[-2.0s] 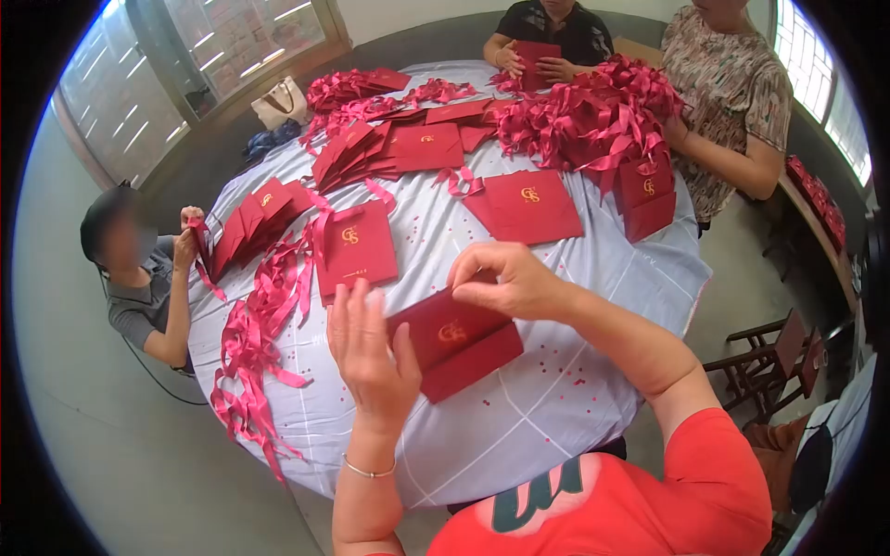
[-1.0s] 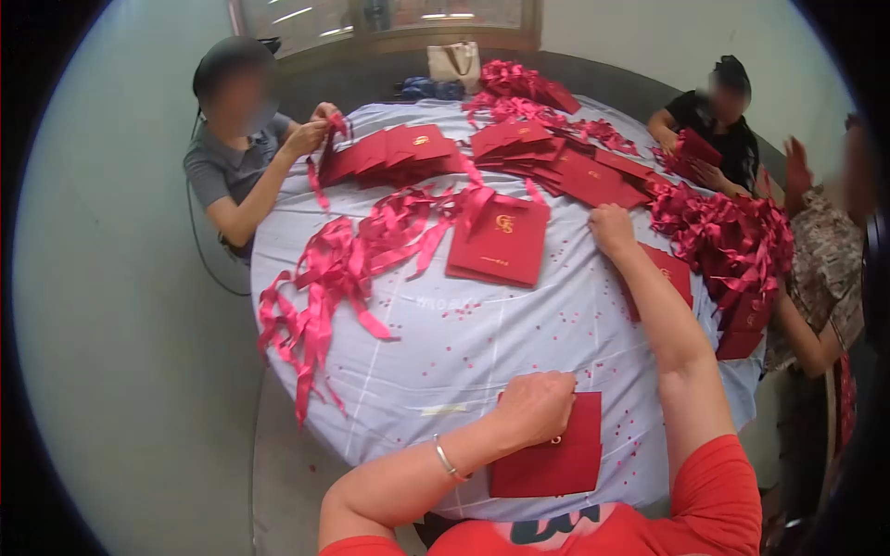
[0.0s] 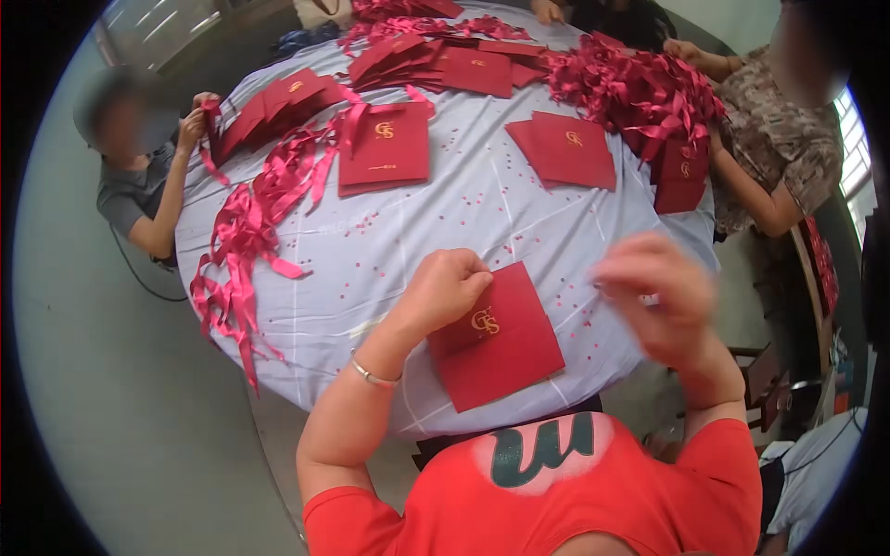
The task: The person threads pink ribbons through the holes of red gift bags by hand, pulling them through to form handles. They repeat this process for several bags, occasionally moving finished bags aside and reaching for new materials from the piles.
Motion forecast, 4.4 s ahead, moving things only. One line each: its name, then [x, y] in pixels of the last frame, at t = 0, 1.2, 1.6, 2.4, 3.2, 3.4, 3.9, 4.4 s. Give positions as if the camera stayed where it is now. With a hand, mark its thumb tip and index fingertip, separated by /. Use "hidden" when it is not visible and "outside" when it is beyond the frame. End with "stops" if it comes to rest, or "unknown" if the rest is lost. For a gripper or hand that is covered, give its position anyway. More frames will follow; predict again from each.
red gift bag with gold logo: [494, 338] [507, 349] [504, 357] [517, 354] [511, 355] [512, 356] [511, 359] [517, 363]
pink satin ribbon: hidden [624, 282] [618, 290] [590, 336] [531, 313] [553, 330] [595, 293] [579, 321]
left hand: [486, 275]/[479, 276] [503, 306]/[518, 302] [501, 311]/[512, 305] [517, 313]/[515, 302] [508, 304]/[504, 303] [513, 304]/[502, 301] [515, 305]/[501, 302] [513, 311]/[515, 304]
right hand: [609, 284]/[600, 275] [534, 305]/[534, 298] [523, 315]/[526, 308] [520, 308]/[511, 304] [563, 332]/[572, 316] [584, 344]/[592, 330] [667, 338]/[658, 282] [621, 282]/[627, 271]

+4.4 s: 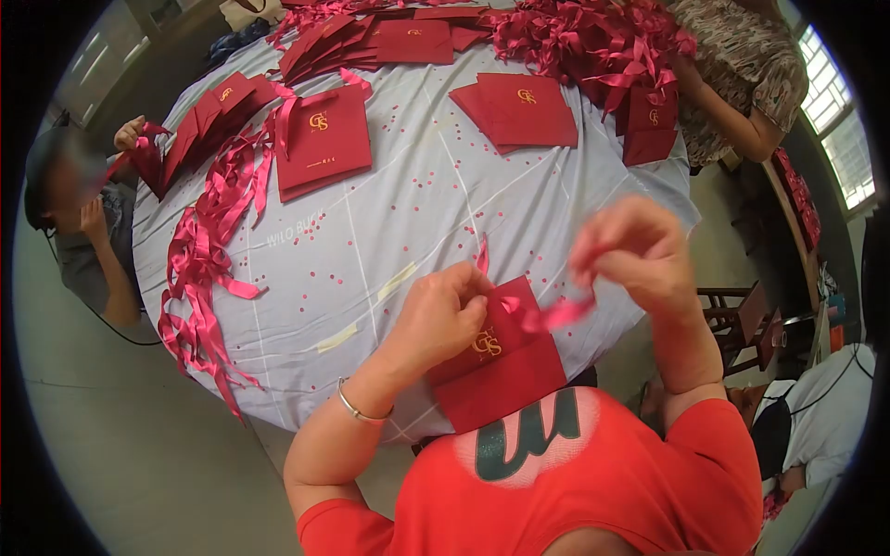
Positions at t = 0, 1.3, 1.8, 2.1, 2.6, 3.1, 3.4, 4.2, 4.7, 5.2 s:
red gift bag with gold logo: [494, 354] [501, 350] [495, 351] [496, 350] [495, 352] [496, 352] [514, 351] stops
pink satin ribbon: [553, 314] [499, 275] [493, 271] [495, 270] [489, 271] [538, 343] [554, 341] [511, 354] [511, 342] [512, 341]
left hand: [481, 299]/[483, 290] [454, 313]/[463, 312] [447, 308]/[461, 314] [448, 309]/[459, 315] [448, 308]/[458, 315] [448, 311]/[457, 318] [472, 326]/[466, 312] [469, 329]/[459, 316] [467, 319]/[466, 306] [467, 318]/[467, 309]
right hand: [599, 262]/[605, 249] [519, 282]/[511, 272] [485, 321]/[480, 311] [484, 321]/[481, 316] [489, 327]/[484, 320] [462, 314]/[476, 300] [488, 302]/[466, 302] [469, 235]/[465, 223] [502, 235]/[509, 228] [485, 248]/[483, 243]

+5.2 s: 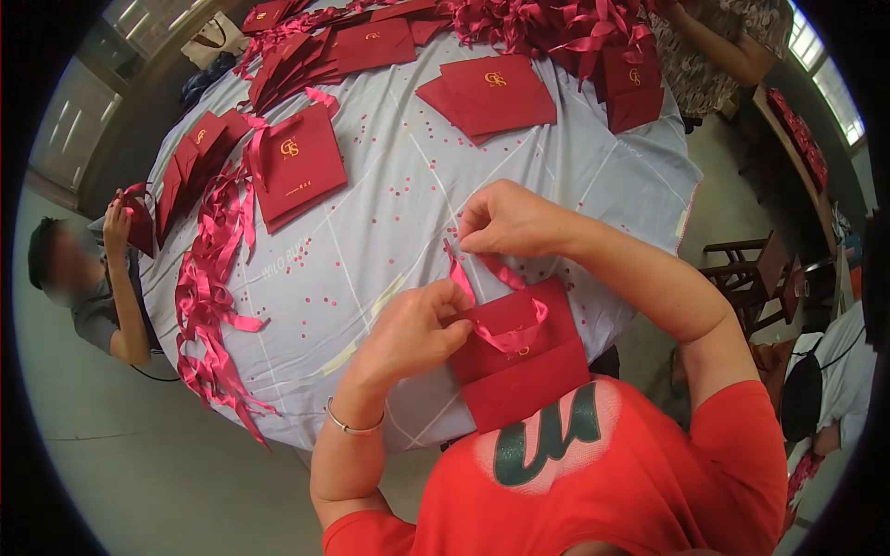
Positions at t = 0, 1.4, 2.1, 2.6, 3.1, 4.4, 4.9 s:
red gift bag with gold logo: [517, 353] [525, 356] [529, 354] [522, 351] [493, 209] [466, 303] [477, 336]
pink satin ribbon: [510, 341] [512, 342] [509, 308] [502, 303] [405, 193] [410, 221] [422, 243]
left hand: [460, 325]/[459, 314] [469, 333]/[482, 309] [473, 333]/[486, 313] [468, 321]/[480, 299] [381, 255]/[379, 226] [432, 282]/[432, 268] [445, 289]/[438, 286]
right hand: [468, 249]/[467, 243] [470, 249]/[466, 249] [482, 196]/[480, 189] [584, 287]/[585, 268] [559, 225]/[558, 189] [474, 47]/[469, 47] [307, 112]/[305, 97]

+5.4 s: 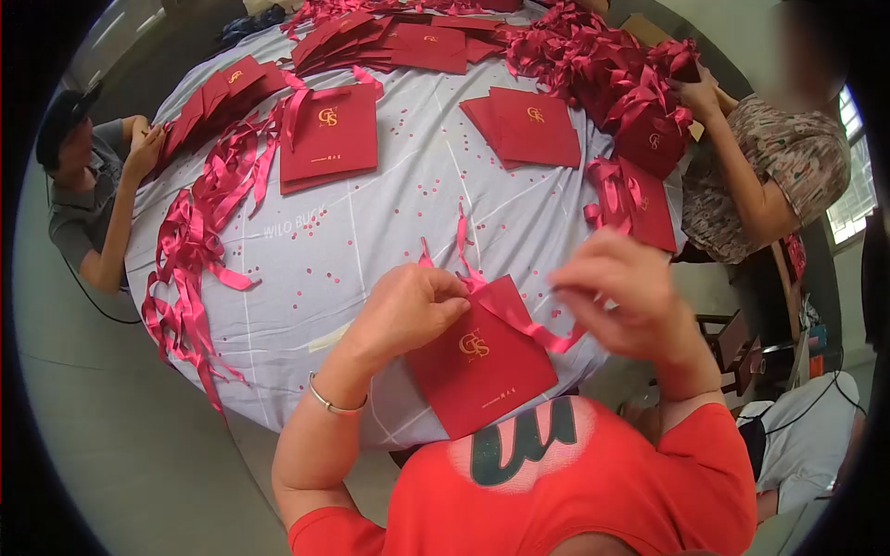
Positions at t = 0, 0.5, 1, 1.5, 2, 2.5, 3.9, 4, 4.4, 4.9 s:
pink satin ribbon: [460, 259] [459, 255] [461, 256] [462, 256] [463, 258] [460, 261] [439, 271] stops
pink satin ribbon: [545, 335] [584, 306] [611, 285] [609, 285] [606, 296] [519, 295] [525, 323] [526, 324] [528, 321] [540, 338]
left hand: [462, 303]/[460, 296] [468, 300]/[462, 294] [480, 304]/[483, 309] [481, 305]/[481, 307] [482, 308]/[479, 307] [484, 314]/[475, 301] [498, 316]/[478, 311] [493, 313]/[477, 309] [491, 310]/[477, 305] [495, 310]/[486, 303]
right hand: [563, 293]/[564, 282] [659, 258]/[661, 243] [517, 310]/[518, 302] [515, 309]/[515, 302] [502, 318]/[499, 308] [507, 305]/[501, 291] [461, 212]/[465, 205] [458, 211]/[463, 205] [503, 227]/[499, 211] [567, 357]/[565, 344]

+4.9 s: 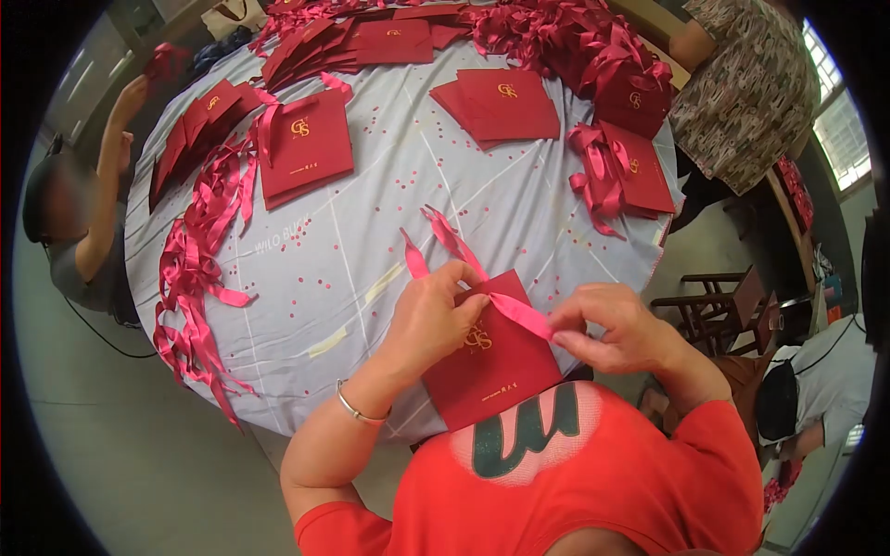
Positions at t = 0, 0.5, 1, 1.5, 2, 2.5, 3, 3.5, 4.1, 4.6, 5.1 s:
red gift bag with gold logo: [487, 350] [487, 353] [487, 353] [479, 352] [494, 339] [495, 343] [491, 346] [494, 349] [496, 352] [504, 353] [517, 348]
pink satin ribbon: [421, 260] [422, 261] [421, 262] [416, 259] [449, 237] [449, 241] [447, 244] [449, 244] [452, 239] [449, 230] hidden
pink satin ribbon: [528, 318] [545, 335] [560, 292] [476, 284] [489, 256] [480, 258] [474, 261] [477, 262] [475, 251] [494, 298] [503, 303]
left hand: [482, 294]/[473, 288] [481, 294]/[472, 291] [481, 291]/[469, 292] [456, 299]/[469, 286] [434, 296]/[453, 292] [435, 304]/[450, 305] [432, 305]/[443, 311] [437, 306]/[446, 310] [441, 306]/[445, 314] [456, 321]/[461, 310] [450, 340]/[453, 335]
right hand: [560, 335]/[555, 322] [590, 369]/[569, 359] [603, 297]/[597, 282] [487, 296]/[479, 286] [501, 277]/[496, 268] [487, 291]/[477, 278] [473, 307]/[464, 300] [468, 316]/[465, 312] [458, 310]/[456, 301] [470, 283]/[462, 280] [461, 321]/[443, 315]

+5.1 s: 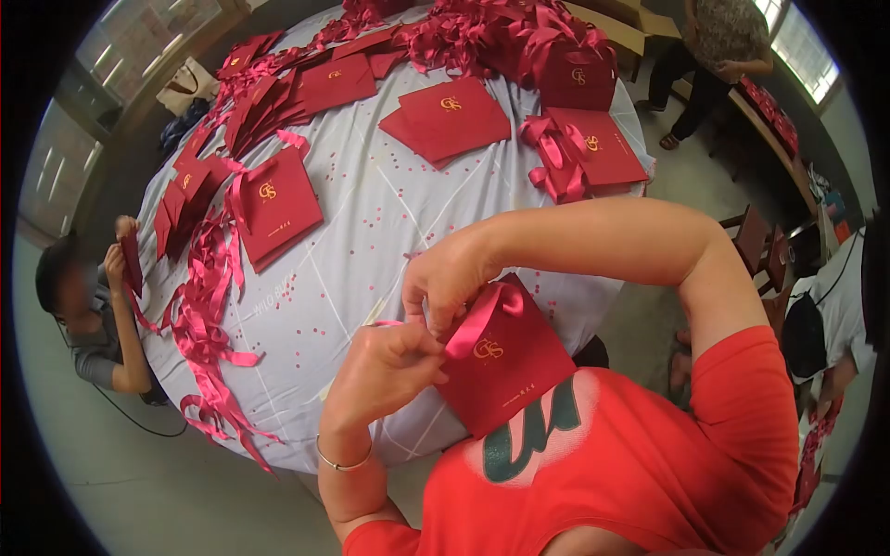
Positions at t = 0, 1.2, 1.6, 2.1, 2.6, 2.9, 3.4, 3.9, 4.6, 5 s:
pink satin ribbon: hidden [465, 282] [444, 272] [426, 269] [428, 275] [419, 274] [418, 294] [427, 292] stops
pink satin ribbon: [480, 317] [471, 322] [462, 320] [453, 319] [461, 324] [457, 328] [465, 320] [477, 317] [488, 312] [477, 319]
left hand: [435, 363]/[437, 357] [443, 357]/[436, 340] [437, 349]/[425, 332] [429, 335]/[425, 326] [404, 300]/[411, 274] [399, 296]/[403, 266] [396, 308]/[395, 329] [441, 352]/[425, 335] [448, 349]/[431, 341] [453, 345]/[436, 341]
right hand: [441, 343]/[427, 339] [404, 239]/[393, 235] [404, 216]/[402, 215] [474, 307]/[482, 284] [476, 314]/[490, 294] [473, 316]/[485, 294] [484, 308]/[492, 297] [492, 292]/[494, 289] [482, 264]/[493, 269] [493, 328]/[487, 306]

